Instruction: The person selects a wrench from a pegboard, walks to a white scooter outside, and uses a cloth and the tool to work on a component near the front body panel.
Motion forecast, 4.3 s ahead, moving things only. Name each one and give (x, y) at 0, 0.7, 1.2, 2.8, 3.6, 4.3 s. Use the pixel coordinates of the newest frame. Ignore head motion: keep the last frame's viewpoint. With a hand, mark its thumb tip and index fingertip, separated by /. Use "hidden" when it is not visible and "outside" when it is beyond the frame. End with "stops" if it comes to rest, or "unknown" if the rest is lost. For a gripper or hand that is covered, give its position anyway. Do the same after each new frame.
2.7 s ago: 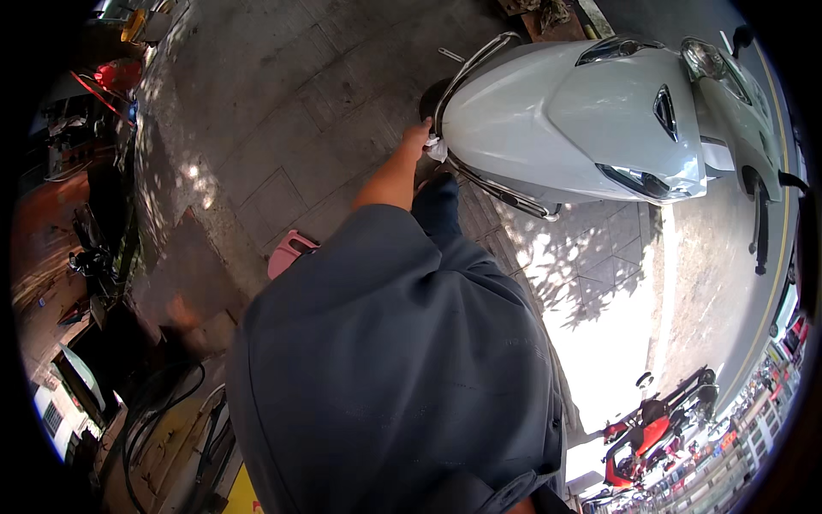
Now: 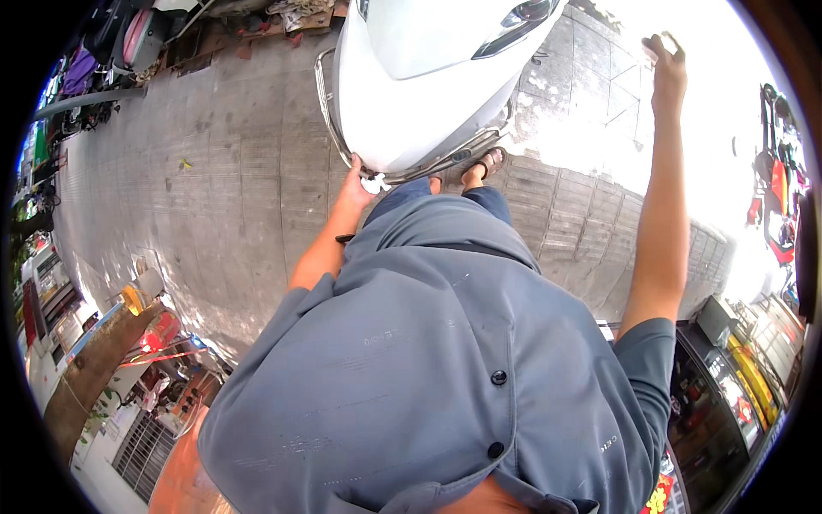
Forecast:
right hand: (652, 35)/(658, 37) (540, 210)/(536, 209) (522, 173)/(512, 176) (561, 201)/(556, 205) (536, 224)/(531, 226) (534, 205)/(529, 207)

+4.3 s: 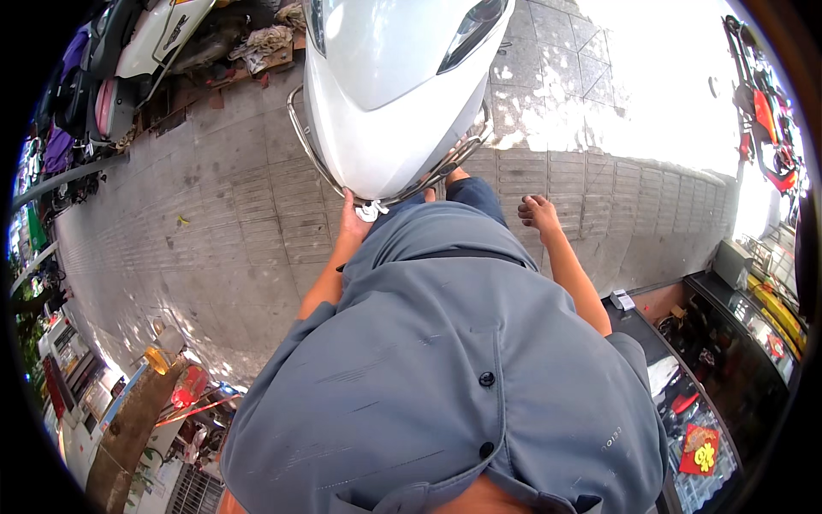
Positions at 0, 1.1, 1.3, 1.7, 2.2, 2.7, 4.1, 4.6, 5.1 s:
crumpled white cloth: (370, 211) (367, 211) (367, 211) (389, 237) (480, 217) (569, 215) (678, 197) (716, 296) (716, 318)
left hand: (345, 188)/(368, 186) (342, 189)/(363, 186) (345, 191)/(362, 188) (391, 222)/(393, 217) (490, 198)/(489, 195) (572, 225)/(571, 217) (682, 200)/(678, 196) (719, 294)/(716, 293) (717, 316)/(713, 316)
right hand: (526, 197)/(522, 200) (531, 209)/(526, 213) (537, 226)/(533, 229) (546, 226)/(541, 229) (577, 263)/(570, 263) (583, 260)/(577, 261) (664, 291)/(660, 288) (661, 309)/(660, 306) (715, 319)/(717, 323)

